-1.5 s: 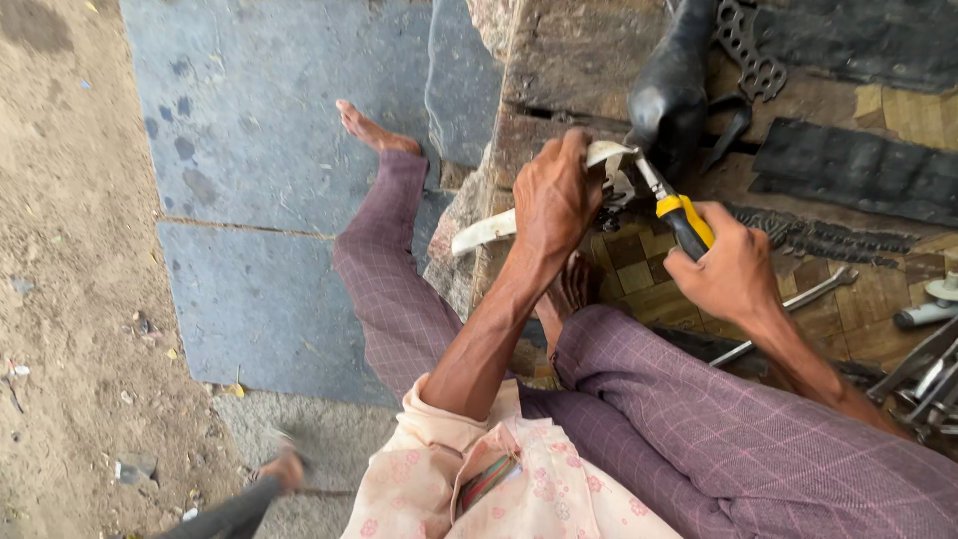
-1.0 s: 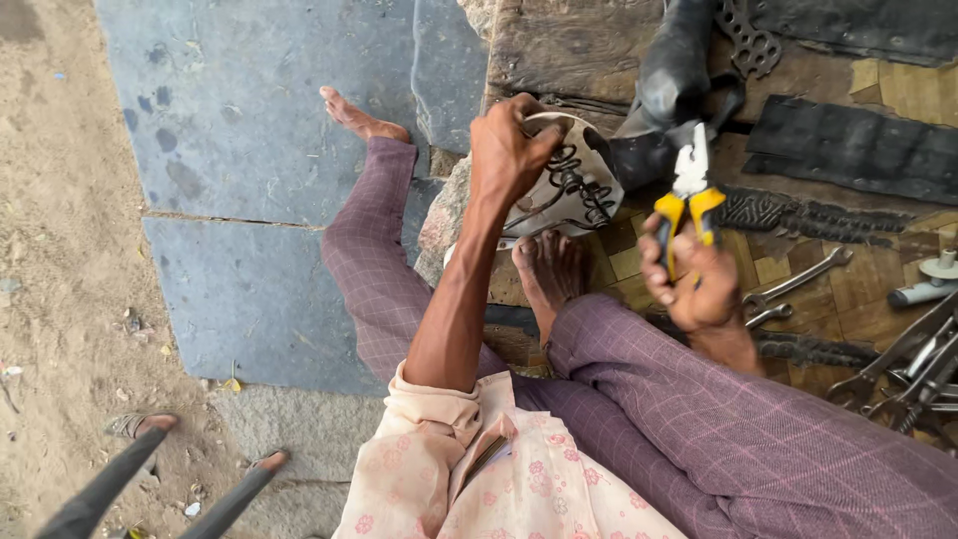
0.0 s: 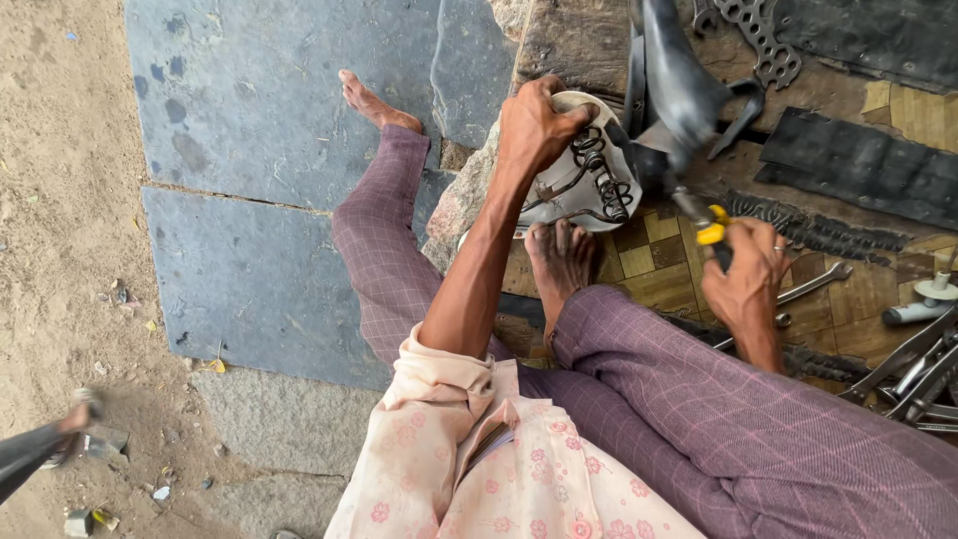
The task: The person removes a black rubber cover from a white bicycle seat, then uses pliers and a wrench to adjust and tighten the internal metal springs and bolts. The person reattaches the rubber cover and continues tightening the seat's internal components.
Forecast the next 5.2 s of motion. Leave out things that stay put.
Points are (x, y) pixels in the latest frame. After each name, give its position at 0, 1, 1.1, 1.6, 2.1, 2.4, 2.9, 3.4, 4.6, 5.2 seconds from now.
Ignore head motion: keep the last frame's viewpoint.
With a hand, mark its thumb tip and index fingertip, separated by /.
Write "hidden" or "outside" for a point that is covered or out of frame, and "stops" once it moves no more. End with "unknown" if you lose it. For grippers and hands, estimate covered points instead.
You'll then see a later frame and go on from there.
white bicycle seat with metal springs: (576, 172) (578, 181) (583, 189) (608, 191) (643, 176) (656, 165) (590, 115) (583, 110) (573, 166) (586, 178)
black rubber seat cover: (681, 82) (667, 51) (696, 57) (705, 54) (775, 28) outside outside outside (794, 185) (793, 217)
yellow and black pliers: (709, 225) (753, 266) stops
left hand: (589, 107)/(561, 88) (652, 229)/(656, 172) (651, 224)/(647, 165) (635, 206)/(650, 139) (610, 258)/(668, 193) (619, 246)/(663, 170) (532, 35)/(542, 21) (551, 83)/(505, 59) (574, 189)/(542, 118) (581, 162)/(643, 101)
right hand: (715, 264)/(728, 243) (659, 133)/(725, 54) (681, 99)/(742, 52) (732, 63)/(748, 86) outside outside outside (689, 69)/(671, 24) (648, 199)/(658, 192) (644, 204)/(655, 217)

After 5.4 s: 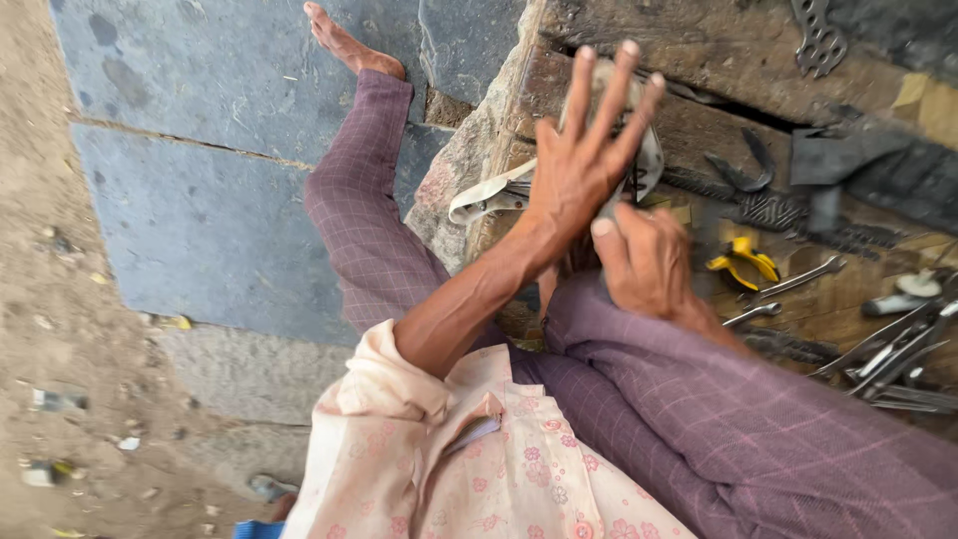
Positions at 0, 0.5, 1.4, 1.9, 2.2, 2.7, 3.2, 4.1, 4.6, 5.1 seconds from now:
white bicycle seat with metal springs: (576, 157) (594, 165) (581, 140) (551, 181) (601, 182) (629, 132) (659, 130) (670, 101) stops
black rubber seat cover: (778, 222) (741, 236) (627, 229) (709, 229) (743, 215) (800, 192) (857, 169) (435, 44) (406, 208) hidden
left hand: (572, 140)/(655, 81) (637, 157)/(649, 79) (640, 61)/(607, 54) (578, 113)/(540, 93) (621, 154)/(592, 106) (574, 146)/(573, 126) (691, 101)/(690, 72) (426, 180)/(404, 116) (355, 221)/(378, 220) outside
right hand: (611, 209)/(617, 220) (789, 110)/(764, 138) (645, 141)/(643, 150) (716, 146)/(728, 162) (659, 103)/(677, 120) (686, 108)/(705, 110) (752, 133)/(780, 124) (690, 106)/(698, 67) (764, 114)/(771, 90) (776, 125)/(784, 101)

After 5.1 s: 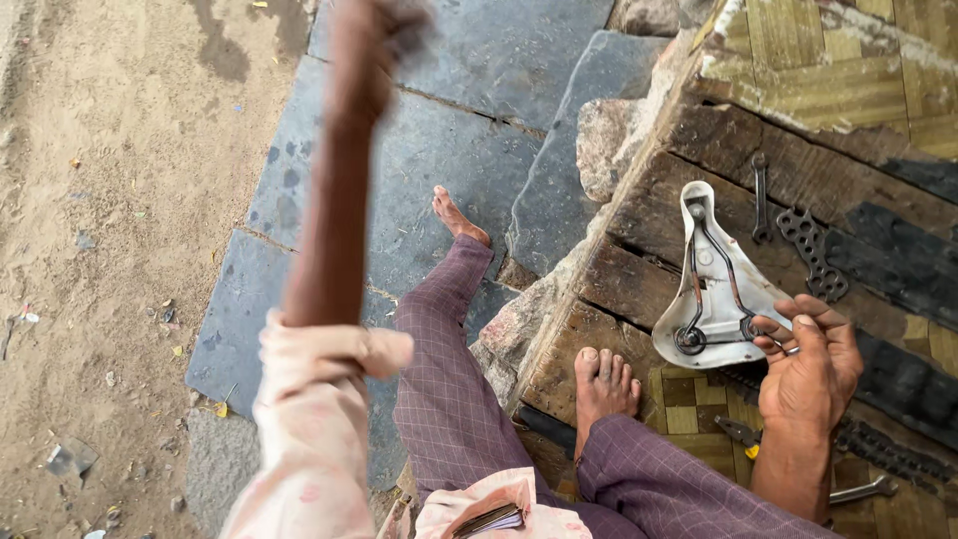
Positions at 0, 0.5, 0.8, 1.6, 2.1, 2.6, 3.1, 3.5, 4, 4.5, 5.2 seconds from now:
white bicycle seat with metal springs: (713, 292) (713, 292) (713, 292) (654, 281) (659, 274) (651, 275) (631, 287) (629, 291) (632, 282) (622, 258) (620, 249)
short steel wrench: (760, 198) (760, 198) (760, 198) (760, 198) (751, 242) (742, 289) (732, 339) (712, 335) (669, 346) (674, 328) (696, 311)
left hand: outside/(458, 6) (558, 285)/(568, 275) (556, 276)/(563, 269) (581, 296)/(583, 288) (590, 287)/(577, 264) (634, 338)/(659, 276) (595, 333)/(626, 289) (593, 338)/(627, 294) (621, 349)/(630, 298) (615, 332)/(605, 291) (613, 341)/(596, 303)
right hand: (802, 319)/(806, 302) (828, 318)/(838, 307) (822, 332)/(840, 318) (772, 338)/(770, 319) unknown

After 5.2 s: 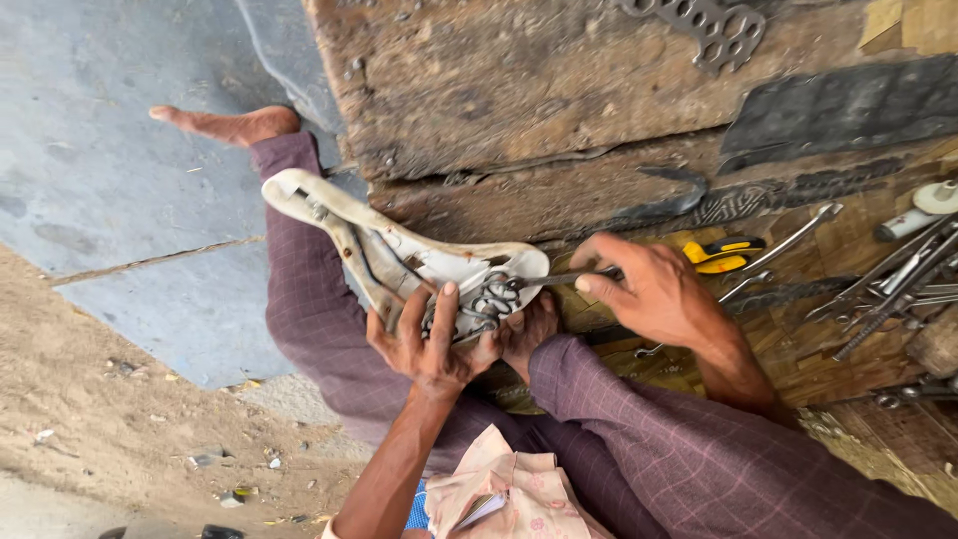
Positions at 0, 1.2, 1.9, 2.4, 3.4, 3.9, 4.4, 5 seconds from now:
white bicycle seat with metal springs: (412, 269) (413, 284) (422, 293) (413, 285) (444, 241) (463, 265) (485, 246) (480, 257)
short steel wrench: (561, 279) (553, 288) (551, 292) (540, 293) (563, 268) (589, 277) (731, 235) (608, 276)
left hand: (492, 328)/(449, 288) (493, 339)/(448, 301) (490, 351)/(438, 307) (482, 347)/(432, 309) (502, 298)/(460, 262) (509, 301)/(461, 274) (519, 294)/(480, 256) (511, 301)/(468, 265)
right hand: (582, 284)/(584, 260) (572, 286)/(580, 265) (566, 295)/(576, 272) (566, 294)/(572, 271) (592, 273)/(593, 258) (613, 288)/(620, 274) (792, 240)/(777, 216) (616, 285)/(609, 294)

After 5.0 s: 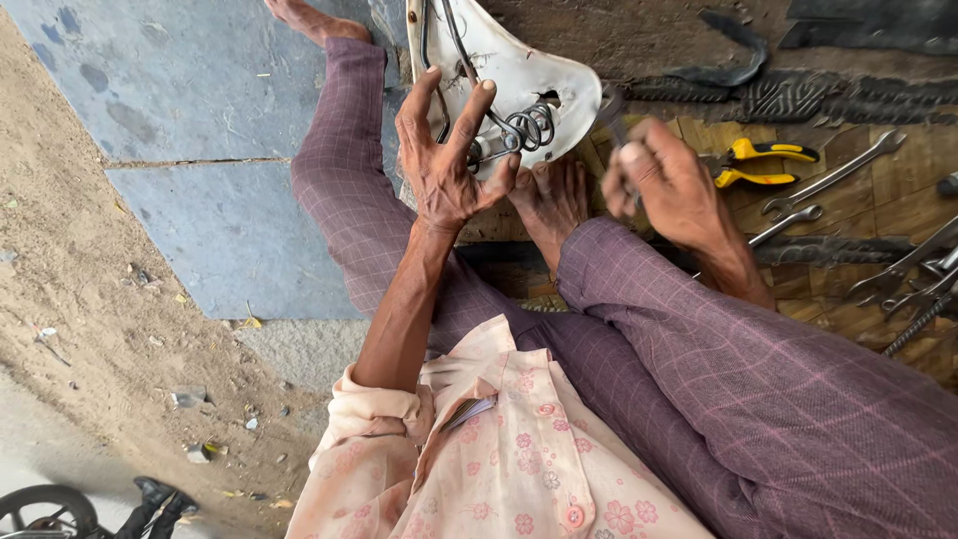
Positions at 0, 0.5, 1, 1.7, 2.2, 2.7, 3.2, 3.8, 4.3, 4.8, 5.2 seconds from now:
white bicycle seat with metal springs: (497, 87) (500, 90) (482, 80) (491, 75) (481, 77) (479, 79) (479, 76) (474, 74) (475, 74) (476, 75) (468, 78)
short steel wrench: (620, 138) (581, 145) (576, 113) (692, 44) (571, 144) (560, 144) (580, 111) (621, 80) (565, 147) (569, 136) (579, 111)
left hand: (518, 154)/(484, 89) (523, 153)/(488, 89) (520, 142)/(481, 78) (518, 137)/(475, 70) (510, 143)/(475, 79) (511, 145)/(472, 79) (522, 143)/(482, 81) (526, 135)/(482, 76) (517, 145)/(470, 80) stops
right hand: (626, 153)/(617, 170) (589, 153)/(593, 156) (586, 118)/(583, 115) (708, 77)/(690, 59) (584, 162)/(584, 165) (571, 163)/(575, 172) (601, 116)/(604, 115) (646, 68)/(654, 75) (584, 174)/(579, 171) (589, 151)/(585, 128) (611, 119)/(591, 106)

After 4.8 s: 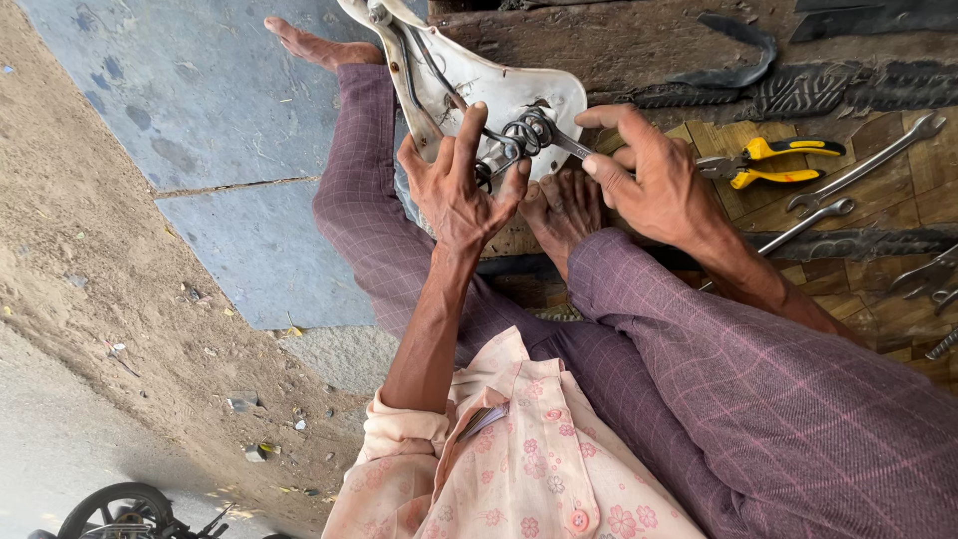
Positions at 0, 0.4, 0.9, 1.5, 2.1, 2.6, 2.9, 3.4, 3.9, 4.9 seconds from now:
white bicycle seat with metal springs: (476, 99) (468, 103) (481, 87) (488, 86) (489, 95) (487, 95) (480, 95) (481, 99) (487, 104) (504, 97)
short steel wrench: (573, 147) (580, 123) (591, 97) (594, 170) (569, 171) (571, 165) (572, 146) (572, 143) (589, 119) (685, 127)
left hand: (526, 160)/(477, 105) (527, 163)/(475, 108) (531, 159)/(486, 97) (526, 159)/(485, 101) (525, 166)/(485, 107) (524, 159)/(479, 106) (520, 147)/(474, 99) (537, 144)/(485, 94) (555, 153)/(511, 113) (554, 147)/(504, 103)
right hand: (594, 160)/(589, 137) (612, 130)/(592, 116) (611, 78)/(611, 70) (612, 203)/(613, 199) (575, 202)/(588, 195) (572, 192)/(584, 189) (577, 171)/(578, 166) (576, 160)/(580, 121) (605, 125)/(604, 107) (696, 141)/(691, 130)

